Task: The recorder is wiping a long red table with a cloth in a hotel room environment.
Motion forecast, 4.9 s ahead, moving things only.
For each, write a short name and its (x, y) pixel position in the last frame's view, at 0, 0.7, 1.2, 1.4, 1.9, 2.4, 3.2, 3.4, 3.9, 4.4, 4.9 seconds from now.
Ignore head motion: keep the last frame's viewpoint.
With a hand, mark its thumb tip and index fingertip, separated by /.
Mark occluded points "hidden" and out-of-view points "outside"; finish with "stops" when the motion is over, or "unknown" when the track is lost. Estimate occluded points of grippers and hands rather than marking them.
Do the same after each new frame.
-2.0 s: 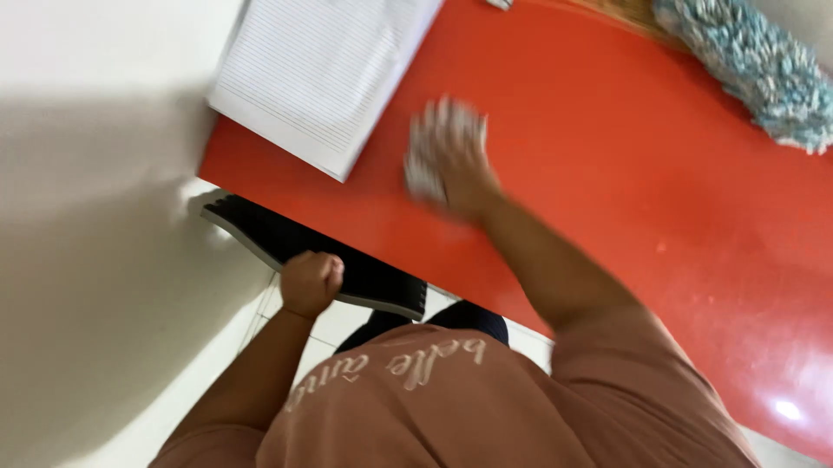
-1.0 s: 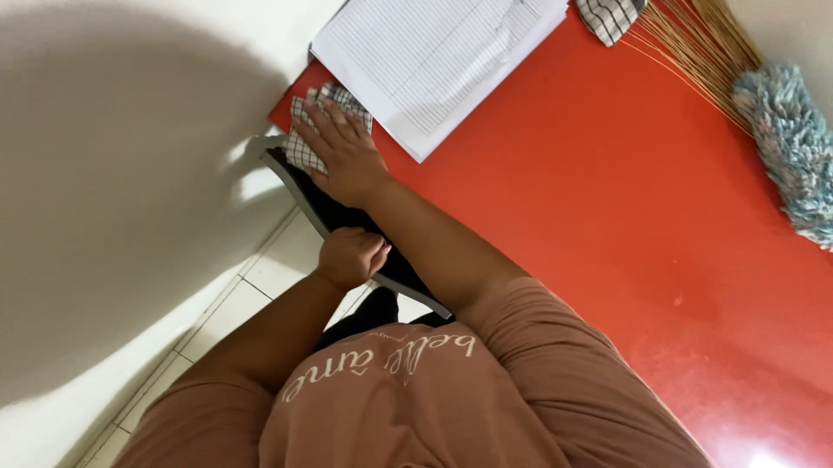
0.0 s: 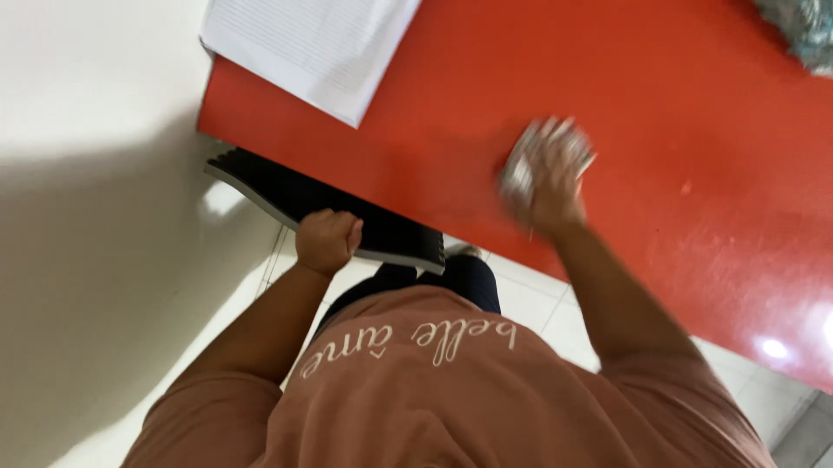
white checked cloth: (544, 166) (627, 184) (730, 337) (725, 281) (782, 329) outside (787, 242) (694, 291) (736, 253) (802, 332) (787, 389)
left hand: (361, 223)/(348, 234) (407, 192)/(404, 191) (661, 209)/(678, 184) (714, 221)/(737, 196) (698, 203)/(712, 183) (690, 200)/(707, 182) (676, 203)/(694, 185) (683, 201)/(701, 182) (678, 198)/(689, 179) (750, 219)/(760, 199) (771, 257)/(790, 245)
right hand: (500, 190)/(525, 138) (571, 180)/(624, 151) (698, 322)/(750, 315) (668, 265)/(735, 264) (746, 317)/(809, 317) (808, 348)/outside (739, 242)/(796, 218) (656, 304)/(679, 264) (681, 274)/(736, 231) (768, 317)/(818, 318) (760, 368)/(804, 371)

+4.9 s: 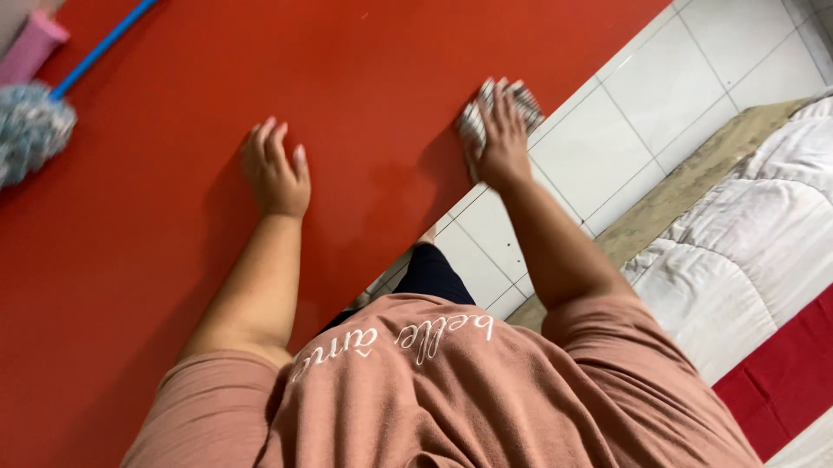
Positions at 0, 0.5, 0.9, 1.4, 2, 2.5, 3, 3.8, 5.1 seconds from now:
white checked cloth: (500, 117) (535, 125) (486, 100) outside outside (493, 117) (553, 111) outside outside
left hand: (297, 145)/(283, 126) (299, 169)/(287, 150) (300, 171)/(290, 153) (295, 173)/(284, 154) (290, 183)/(281, 164) (292, 184)/(285, 169) (289, 168)/(280, 151) (452, 47)/(449, 31) (445, 62)/(445, 45)
right hand: (469, 137)/(480, 94) (531, 159)/(517, 108) (459, 145)/(472, 87) (502, 29)/outside (395, 32)/outside (468, 151)/(470, 95) (523, 134)/(542, 84) outside (491, 37)/outside

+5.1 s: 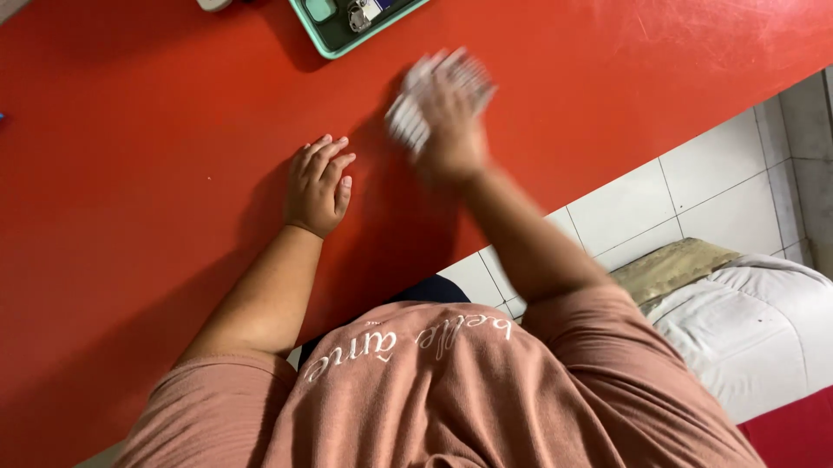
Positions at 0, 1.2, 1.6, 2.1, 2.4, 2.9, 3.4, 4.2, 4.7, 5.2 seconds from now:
white checked cloth: (437, 100) (575, 114) (701, 73) (686, 124) outside (778, 48) (617, 157) (554, 149) (437, 227) (395, 252)
left hand: (346, 175)/(350, 157) (443, 128)/(442, 117) (458, 125)/(455, 113) (466, 119)/(460, 101) (465, 118)/(456, 102) (462, 129)/(449, 111) (459, 141)/(450, 121) (377, 411)/(368, 387) outside/(326, 465) (289, 454)/(277, 433)
right hand: (405, 151)/(412, 83) (532, 161)/(569, 93) (643, 97)/(690, 37) (641, 163)/(664, 104) (806, 39)/outside (726, 75)/(774, 11) (602, 203)/(591, 148) (520, 174)/(522, 124) (424, 260)/(404, 224) (403, 287)/(366, 251)

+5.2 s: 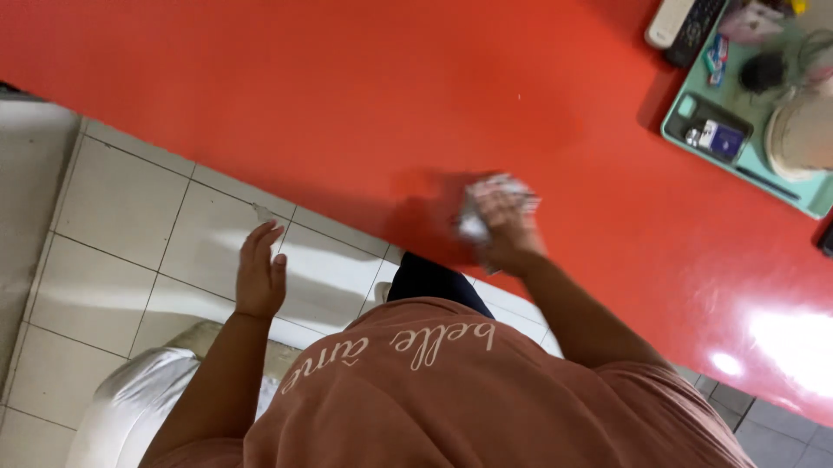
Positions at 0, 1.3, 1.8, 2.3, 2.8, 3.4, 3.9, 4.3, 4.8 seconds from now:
white checked cloth: (496, 212) (279, 158) (206, 177) (83, 183) (28, 156) (97, 161) (247, 205) (295, 185) (197, 142)
left hand: (282, 252)/(281, 230) (63, 385)/(59, 371) outside outside outside (48, 221)/(40, 234) (100, 206)/(98, 204) (111, 130)/(106, 117) (121, 128)/(121, 126)
right hand: (469, 239)/(477, 191) (264, 195)/(260, 148) (187, 210)/(179, 159) (93, 230)/(48, 185) (39, 205)/outside (71, 200)/(74, 153) (213, 213)/(245, 177) (253, 198)/(289, 159) (162, 162)/(181, 114)

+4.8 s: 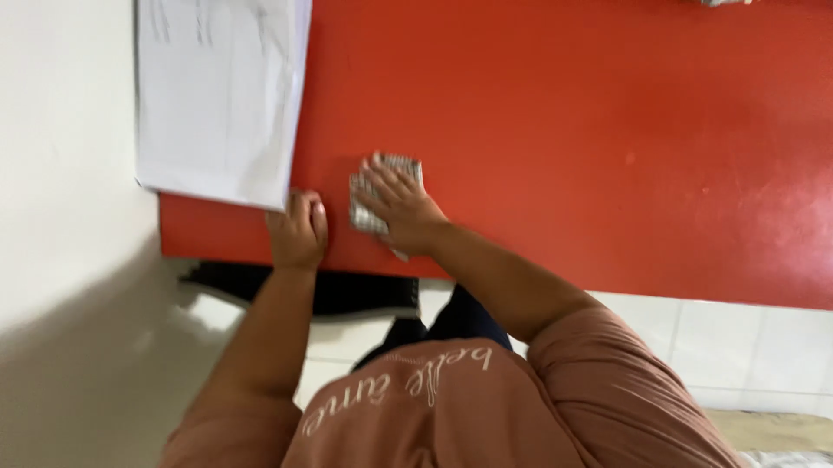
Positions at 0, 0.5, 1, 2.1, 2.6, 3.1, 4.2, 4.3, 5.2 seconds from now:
white checked cloth: (385, 195) (460, 197) (558, 215) (663, 165) (722, 165) (655, 206) (672, 232) (705, 226) (793, 195)
left hand: (319, 204)/(315, 201) (332, 172)/(329, 177) (363, 160)/(352, 161) (512, 95)/(507, 80) (499, 109)/(496, 94) (495, 112)/(491, 97) (600, 121)/(596, 95) (649, 123)/(650, 98) (667, 100)/(670, 85)
right hand: (364, 226)/(362, 173) (418, 227)/(423, 178) (529, 231)/(552, 194) (617, 175)/(667, 146) (683, 168)/(735, 142) (609, 215)/(647, 179) (632, 239)/(666, 203) (663, 227)/(708, 198) (750, 202)/(804, 175)

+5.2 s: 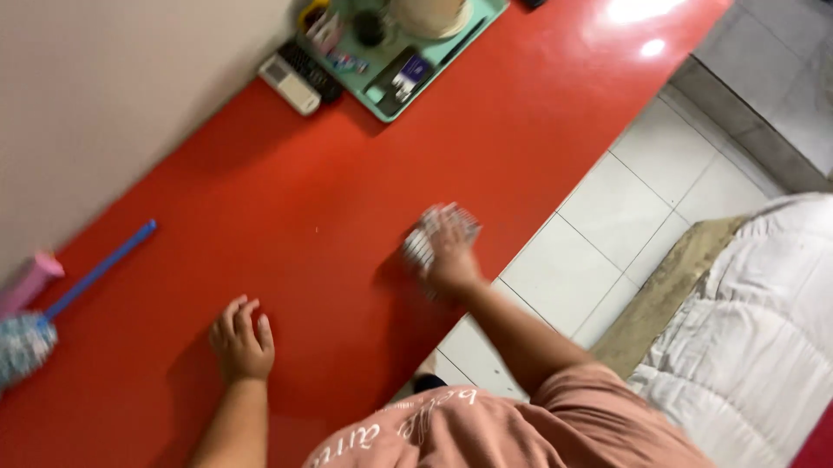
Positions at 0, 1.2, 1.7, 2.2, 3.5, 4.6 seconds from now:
white checked cloth: (439, 239) (431, 268) (510, 226) (510, 208) (526, 138) (563, 127)
left hand: (264, 315)/(255, 303) (280, 310)/(273, 299) (292, 296)/(283, 286) (330, 280)/(321, 262) (403, 206)/(395, 196) (406, 212)/(396, 200)
right hand: (421, 273)/(429, 221) (415, 291)/(416, 253) (478, 249)/(492, 205) (478, 229)/(490, 191) (502, 167)/(511, 129) (537, 147)/(545, 106)

